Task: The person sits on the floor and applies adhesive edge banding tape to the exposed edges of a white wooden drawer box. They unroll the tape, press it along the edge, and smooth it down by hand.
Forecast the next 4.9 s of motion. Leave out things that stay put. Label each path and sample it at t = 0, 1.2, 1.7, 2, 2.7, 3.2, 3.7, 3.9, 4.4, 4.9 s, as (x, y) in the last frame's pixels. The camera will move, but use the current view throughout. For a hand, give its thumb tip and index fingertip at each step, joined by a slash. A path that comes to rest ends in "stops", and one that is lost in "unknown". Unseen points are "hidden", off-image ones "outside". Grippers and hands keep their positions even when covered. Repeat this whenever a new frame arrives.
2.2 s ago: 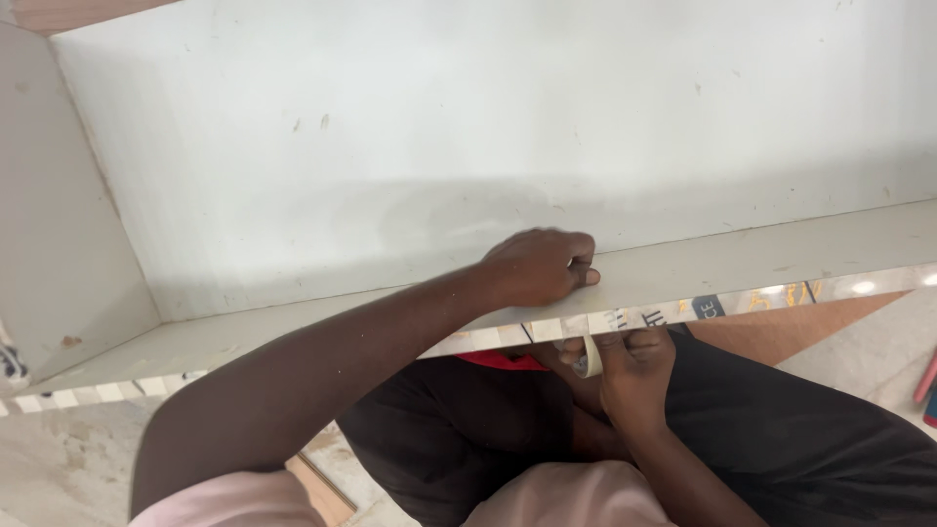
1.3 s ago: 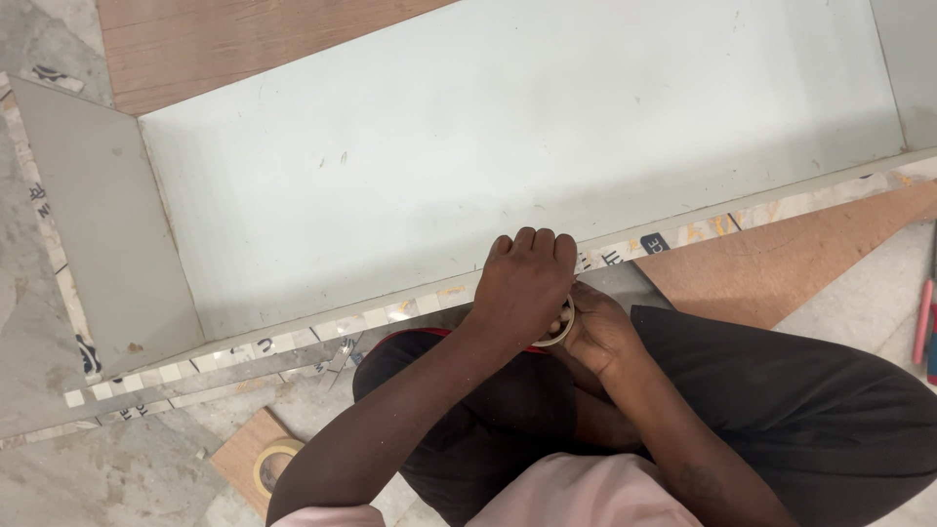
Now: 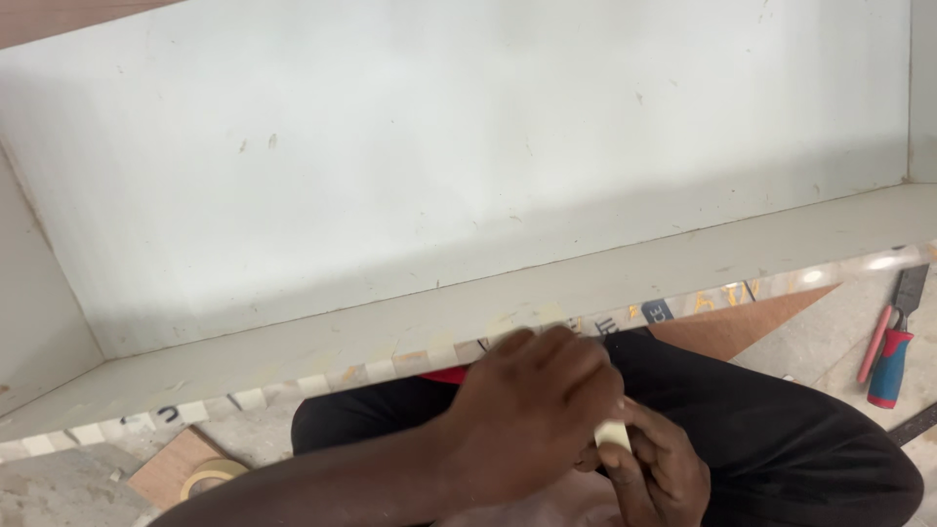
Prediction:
roll of cream masking tape: (609, 438) (607, 379) (594, 376) (591, 376) (589, 372) (598, 377) (586, 354) (583, 351) stops
left hand: (620, 416)/(593, 394) (625, 295)/(592, 281) (614, 264)/(583, 262) (613, 258)/(583, 260) (606, 287)/(584, 293) (619, 346)/(586, 322) (602, 326)/(584, 311) (595, 318)/(583, 303) (595, 316)/(579, 307) (577, 306)/(579, 299)
right hand: (612, 448)/(622, 401) (619, 370)/(611, 365) (616, 351)/(610, 334) (614, 348)/(610, 333) (611, 344)/(607, 326) (607, 339)/(612, 357) (598, 319)/(587, 317) (599, 313)/(588, 314) (599, 307)/(590, 305) (591, 293)/(579, 300)

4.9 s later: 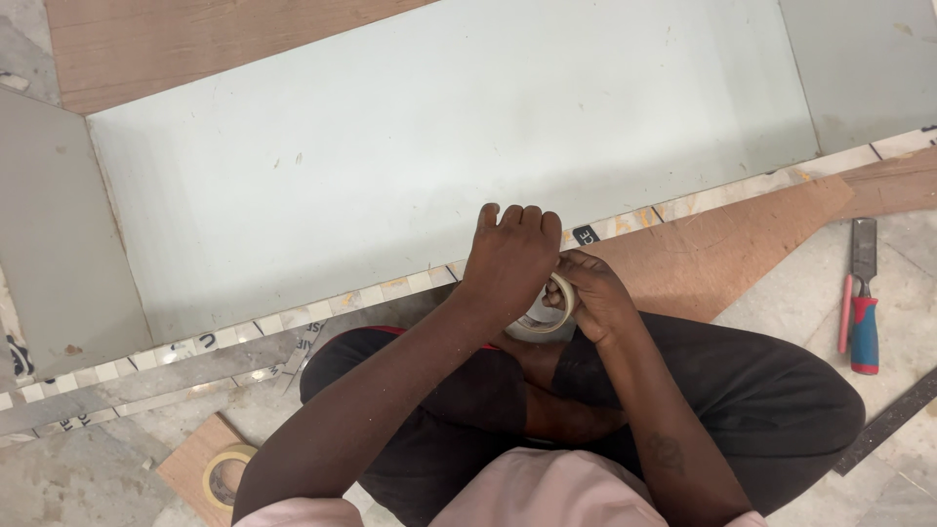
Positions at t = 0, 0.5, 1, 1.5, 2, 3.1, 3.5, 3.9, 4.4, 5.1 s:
roll of cream masking tape: (549, 303) (544, 300) (632, 305) (655, 331) (691, 251) (681, 249) (677, 244) (669, 250) (694, 236) (721, 210)
left hand: (538, 256)/(537, 246) (530, 253)/(536, 242) (540, 259)/(557, 232) (599, 336)/(596, 320) (571, 246)/(571, 231) (579, 253)/(574, 250) (599, 233)/(589, 231) (628, 214)/(621, 226) (685, 191)/(668, 192) (640, 225)/(637, 202)
right hand: (555, 255)/(546, 264) (544, 247)/(533, 251) (631, 333)/(653, 277) (646, 345)/(679, 292) (659, 238)/(730, 217) (653, 236)/(702, 214) (650, 232)/(698, 209) (649, 233)/(697, 208) (697, 200)/(732, 198) (697, 184)/(741, 178)

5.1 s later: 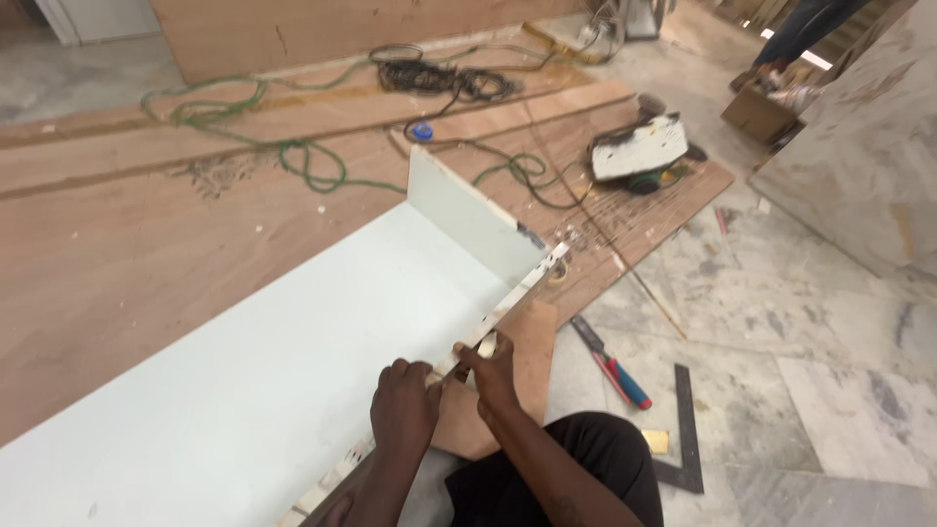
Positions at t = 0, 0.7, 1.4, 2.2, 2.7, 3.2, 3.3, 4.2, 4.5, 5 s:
left hand: (439, 387)/(429, 373) (437, 382)/(426, 378) (392, 402)/(386, 406) (421, 374)/(413, 379) (417, 376)/(410, 381) (409, 387)/(399, 392) (392, 400)/(384, 406) (390, 407)/(380, 408) (443, 355)/(432, 360) (430, 382)/(417, 386)

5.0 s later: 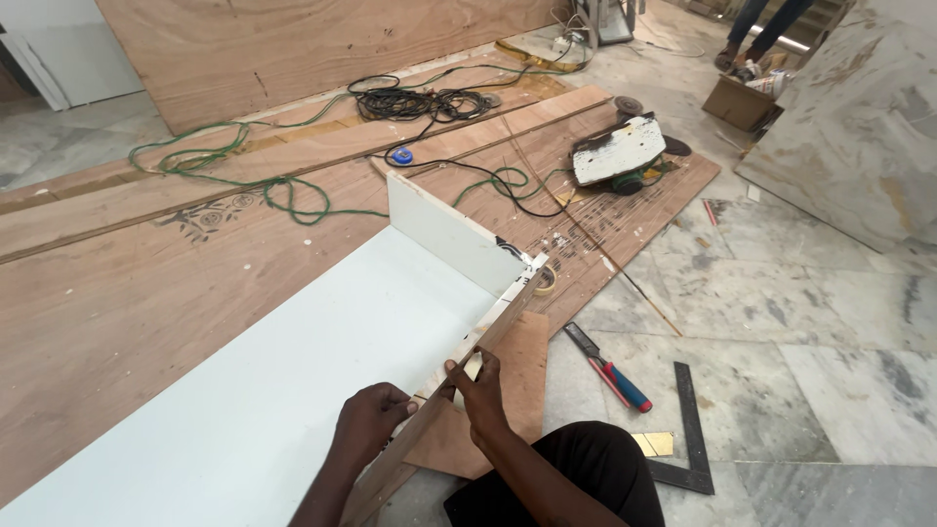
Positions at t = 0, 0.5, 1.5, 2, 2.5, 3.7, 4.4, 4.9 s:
roll of cream masking tape: (468, 370) (484, 376) (419, 489) (434, 516) (469, 498) (466, 502) (444, 491) (437, 489)
left hand: (415, 407)/(404, 411) (376, 359)/(375, 332) (399, 443)/(385, 452) (372, 417)/(360, 425) (371, 416)/(360, 418) (378, 422)/(366, 424) (368, 413)/(359, 420) (374, 416)/(367, 430)
right hand: (449, 360)/(472, 348) (476, 363)/(483, 338) (430, 489)/(429, 463) (439, 482)/(434, 493) (463, 472)/(460, 478) (460, 475)/(468, 487) (442, 463)/(444, 477) (434, 463)/(434, 470)

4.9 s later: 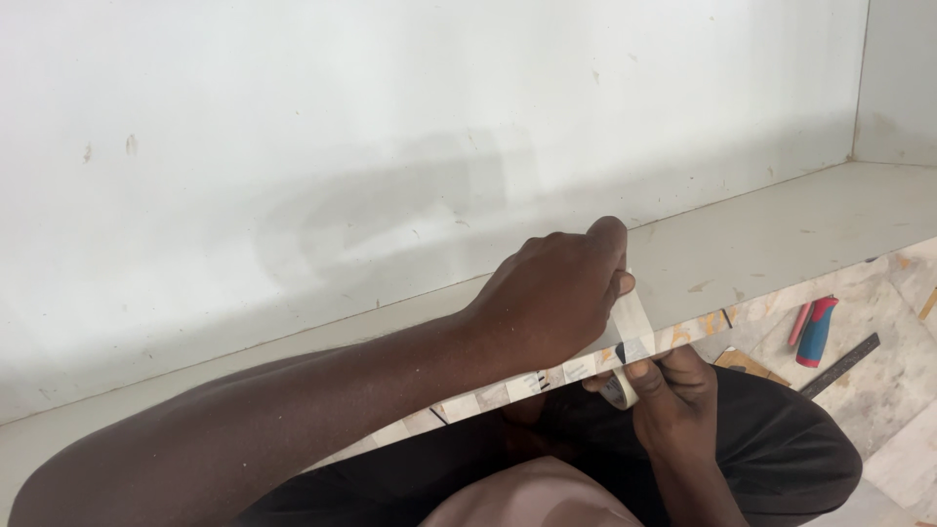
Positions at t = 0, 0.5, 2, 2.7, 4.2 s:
roll of cream masking tape: (615, 388) (607, 377) (598, 362) (594, 375) (798, 297)
left hand: (628, 279)/(600, 283) (620, 301)/(599, 304) (609, 324)/(591, 307) (598, 307)/(589, 296) (833, 264)/(825, 237)
right hand: (635, 360)/(618, 350) (626, 343)/(620, 322) (605, 332)/(585, 314) (614, 317)/(590, 309) (842, 274)/(880, 235)

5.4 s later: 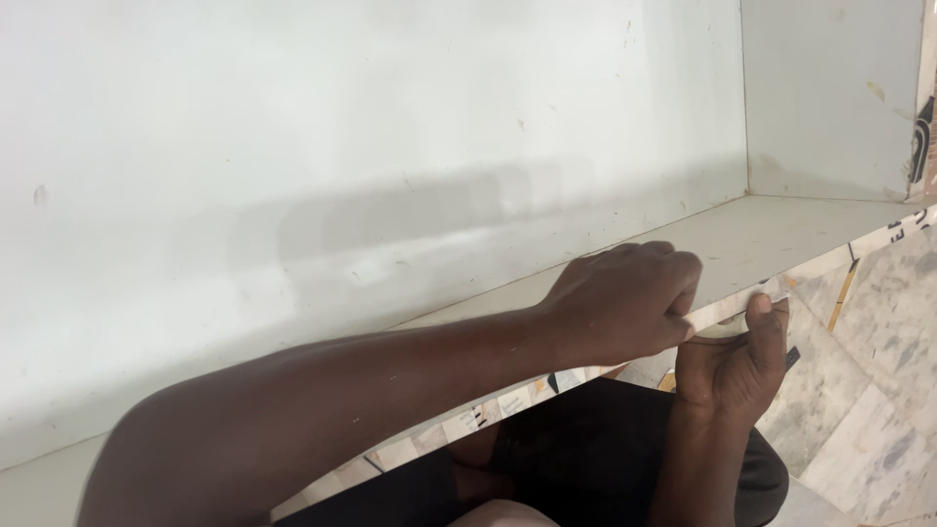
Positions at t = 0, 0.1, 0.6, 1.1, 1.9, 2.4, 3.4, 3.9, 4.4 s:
roll of cream masking tape: (723, 328) (722, 328) (722, 399) (725, 426) (631, 432) (629, 430) (616, 405) (611, 395) (606, 393)
left hand: (681, 332)/(661, 312) (704, 321)/(682, 300) (760, 393)/(755, 326) (760, 367)/(730, 357) (661, 329)/(649, 312) (658, 325)/(636, 309) (658, 318)/(638, 301) (641, 295)/(612, 287) (620, 287)/(590, 285)
right hand: (757, 301)/(765, 252) (756, 304)/(762, 255) (683, 403)/(760, 343) (739, 429)/(777, 348) (656, 405)/(629, 413) (648, 400)/(626, 415) (618, 363)/(615, 380) (617, 351)/(617, 341) (612, 353)/(609, 344)

